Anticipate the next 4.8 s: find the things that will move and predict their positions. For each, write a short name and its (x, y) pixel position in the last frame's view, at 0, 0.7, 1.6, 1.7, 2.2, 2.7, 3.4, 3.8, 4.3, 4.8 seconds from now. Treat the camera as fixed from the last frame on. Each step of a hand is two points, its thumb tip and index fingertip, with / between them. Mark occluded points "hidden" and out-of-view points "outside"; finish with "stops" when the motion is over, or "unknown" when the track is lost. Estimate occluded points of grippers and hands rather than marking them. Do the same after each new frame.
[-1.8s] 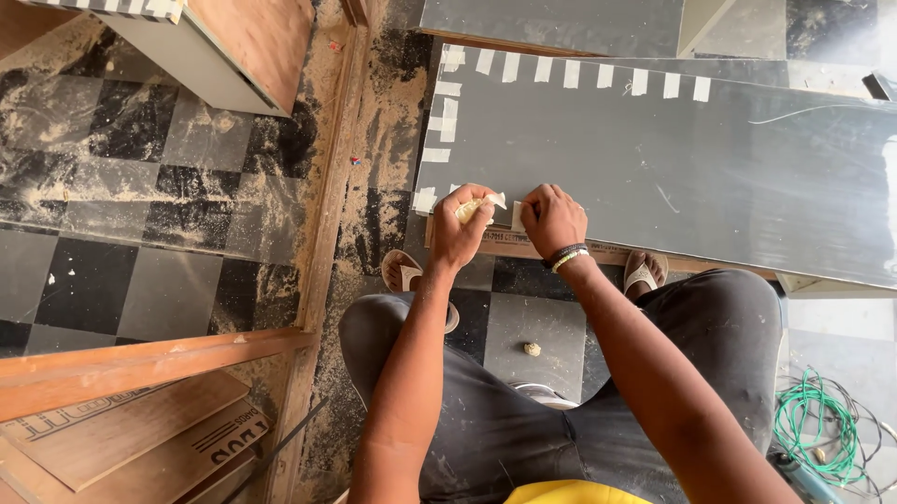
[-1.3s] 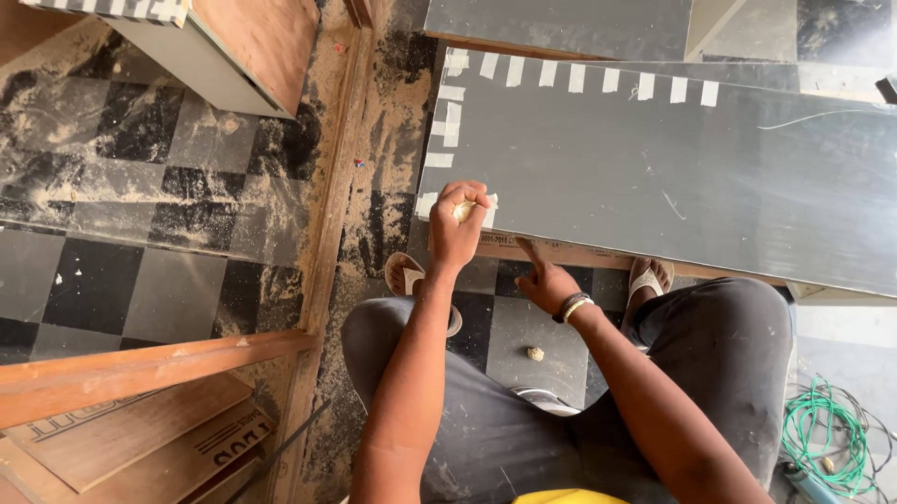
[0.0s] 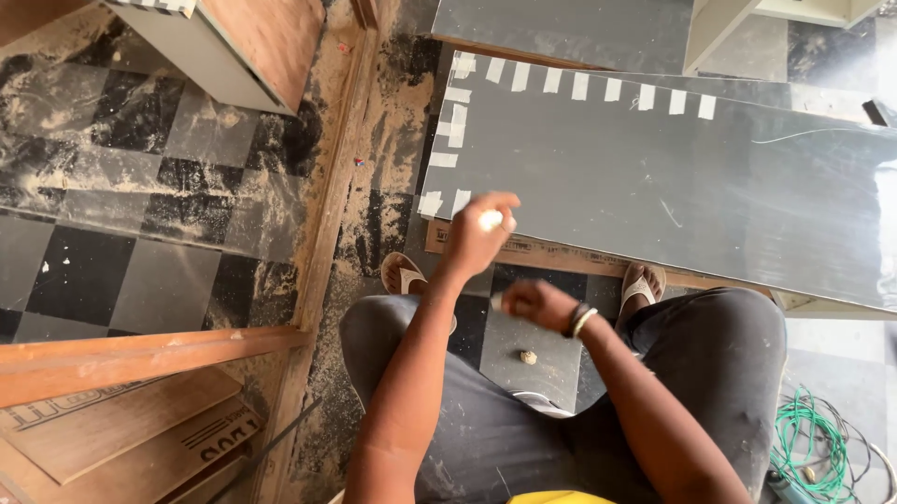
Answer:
crumpled wad of masking tape: (491, 220) (424, 201) (432, 204) (433, 204) (434, 205) (435, 205) (435, 204) (436, 205) (441, 206) (461, 210)
strip of masking tape: (494, 220) (494, 220) (486, 218) (488, 219) (486, 221) (488, 222) (487, 222) (486, 228) (487, 245) (475, 312)
left hand: (505, 218)/(508, 196) (447, 181)/(446, 195) (454, 183)/(456, 195) (451, 182)/(454, 194) (453, 183)/(456, 195) (455, 183)/(456, 195) (456, 184)/(458, 195) (456, 184)/(458, 194) (459, 190)/(462, 199) (477, 199)/(478, 201)
right hand: (509, 310)/(506, 307) (493, 230)/(502, 203) (492, 232)/(495, 226) (493, 236)/(498, 220) (494, 208)/(496, 206) (494, 219)/(495, 205) (492, 210)/(497, 207) (496, 220)/(499, 224) (487, 299)/(491, 251) (497, 315)/(498, 314)

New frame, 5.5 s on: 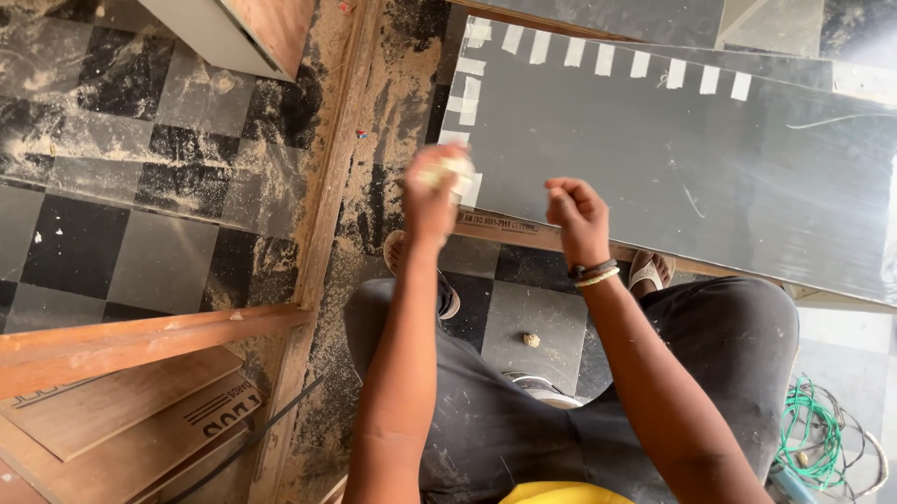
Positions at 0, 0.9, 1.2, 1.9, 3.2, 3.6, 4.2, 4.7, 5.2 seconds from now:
crumpled wad of masking tape: (451, 174) (426, 170) (443, 168) (454, 165) (504, 227) (516, 243) (551, 249) (532, 254) (537, 229)
strip of masking tape: (471, 189) (464, 190) (464, 199) (469, 213) (526, 255) hidden hidden hidden hidden
left hand: (459, 172)/(460, 151) (440, 156)/(438, 150) (454, 159)/(451, 153) (466, 156)/(464, 150) (517, 233)/(524, 217) (531, 240)/(536, 219) (568, 241)/(568, 235) (548, 262)/(552, 229) (528, 210)/(544, 191)
right hand: (557, 188)/(548, 183) (467, 197)/(481, 179) (472, 169)/(477, 169) (471, 230)/(478, 230) (543, 256)/(544, 263) (539, 257)/(540, 243) (627, 227)/(621, 214) (554, 253)/(547, 242) (517, 294)/(548, 225)

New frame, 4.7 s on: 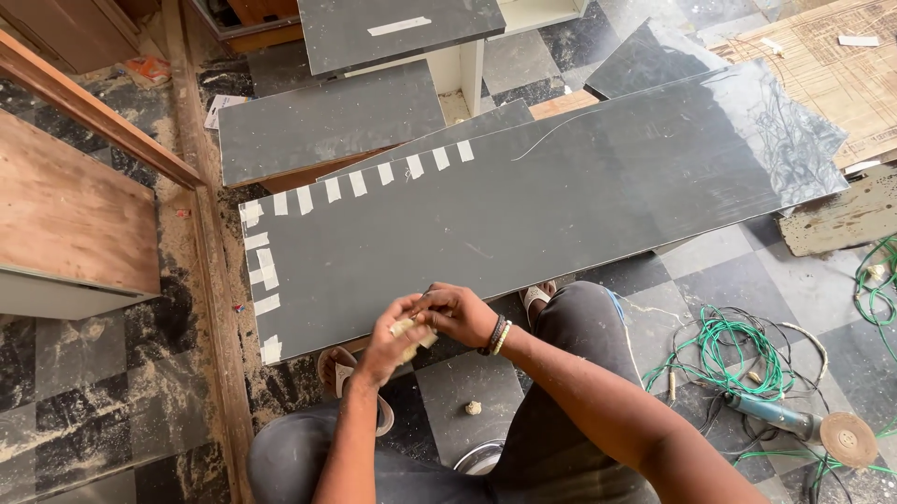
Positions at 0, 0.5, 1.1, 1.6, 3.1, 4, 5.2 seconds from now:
crumpled wad of masking tape: (409, 332) (396, 311) (428, 314) (421, 324) (420, 326) (435, 323) (415, 317)
left hand: (426, 331)/(424, 300) (381, 301)/(394, 277) (409, 317)/(440, 305) (377, 306)/(422, 287) (374, 299)/(431, 286) (455, 335)/(433, 278) (383, 302)/(429, 297)
right hand: (419, 323)/(411, 317) (406, 373)/(395, 306) (419, 333)/(414, 307) (424, 334)/(421, 321) (414, 358)/(401, 304) (429, 322)/(421, 311) (422, 332)/(408, 297)

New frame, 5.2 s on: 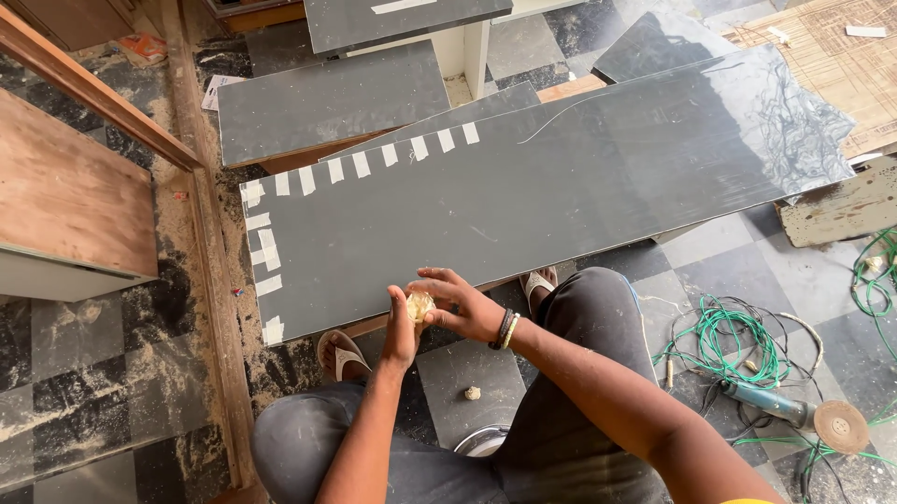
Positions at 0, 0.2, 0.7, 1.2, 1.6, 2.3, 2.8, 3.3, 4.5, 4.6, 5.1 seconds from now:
crumpled wad of masking tape: (419, 305) (423, 309) (437, 297) (448, 302) (437, 298) (432, 293) (415, 289) (418, 298) (436, 294) (430, 293) (260, 303)
left hand: (387, 289)/(433, 286) (380, 296)/(429, 271) (389, 302)/(438, 270) (459, 312)/(458, 282) (446, 298)/(446, 287) (433, 290)/(442, 271) (415, 283)/(420, 265) (428, 289)/(440, 295) (428, 289)/(453, 285) (426, 290)/(447, 289) (258, 283)/(260, 291)
right hand: (426, 319)/(412, 284) (415, 335)/(407, 287) (434, 310)/(425, 303) (460, 275)/(432, 303) (452, 294)/(420, 296) (453, 275)/(439, 298) (442, 292)/(430, 317) (434, 301)/(426, 275) (440, 278)/(425, 282) (436, 283)/(420, 275) (547, 207)/(543, 201)

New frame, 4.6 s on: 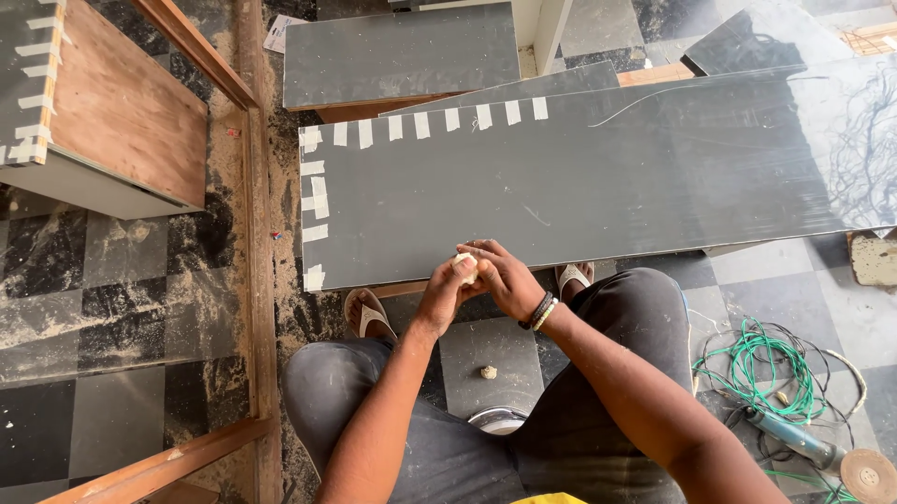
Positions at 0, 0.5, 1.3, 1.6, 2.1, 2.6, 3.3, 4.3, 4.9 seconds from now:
long gray laminated panel: (611, 171) (611, 171) (613, 175) (611, 175) (617, 148) (652, 134) (636, 128) (576, 192) (580, 199)
crumpled wad of masking tape: (467, 267) (293, 249) (291, 256) (287, 287) (340, 342) (431, 360) (426, 292) (455, 317) (453, 353)
patch of masking tape: (314, 279) (314, 279) (314, 279) (314, 279) (314, 279) (314, 279) (314, 279) (461, 362) (460, 365)
left hand: (463, 263)/(483, 265) (294, 228)/(294, 236) (299, 243)/(303, 263) (292, 268)/(308, 286) (348, 329)/(359, 338) (447, 350)/(435, 353) (457, 287)/(450, 289) (480, 322)/(464, 319) (477, 357)/(461, 363)
right hand: (477, 259)/(460, 248) (605, 197)/(601, 190) (724, 211)/(719, 217) (729, 195)/(725, 212) (676, 167)/(700, 183) (670, 182)/(711, 181) (482, 316)/(480, 309) (495, 374)/(491, 354) (493, 363)/(490, 356)

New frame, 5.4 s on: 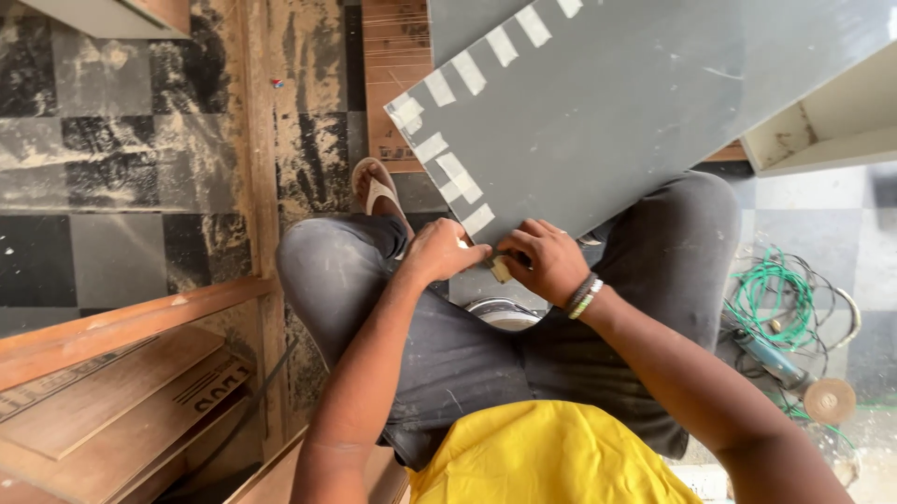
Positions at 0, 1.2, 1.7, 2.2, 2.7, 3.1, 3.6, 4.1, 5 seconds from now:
long gray laminated panel: (687, 70) (644, 100) (615, 133) (615, 133) (616, 129) (637, 118) (624, 111) (617, 117) (654, 124)
crumpled wad of masking tape: (462, 244) (462, 245) (494, 240) (485, 236) (476, 231) (480, 236) hidden hidden (393, 173)
short strip of masking tape: hidden (509, 275) (509, 275) (509, 275) (508, 281) (512, 285) (488, 298) hidden hidden
left hand: (488, 252)/(466, 255) (487, 255)/(470, 242) (523, 252)/(519, 248) (489, 231)/(466, 261) (501, 237)/(465, 254) (509, 242)/(477, 254) (495, 282)/(475, 278) (497, 281)/(486, 275) (405, 177)/(392, 157)
right hand: (505, 262)/(505, 249) (524, 317)/(537, 306) (562, 244)/(552, 221) (529, 289)/(527, 265) (530, 281)/(531, 261) (527, 276)/(533, 276) (497, 344)/(485, 304) (535, 274)/(523, 272) (575, 294)/(566, 287)

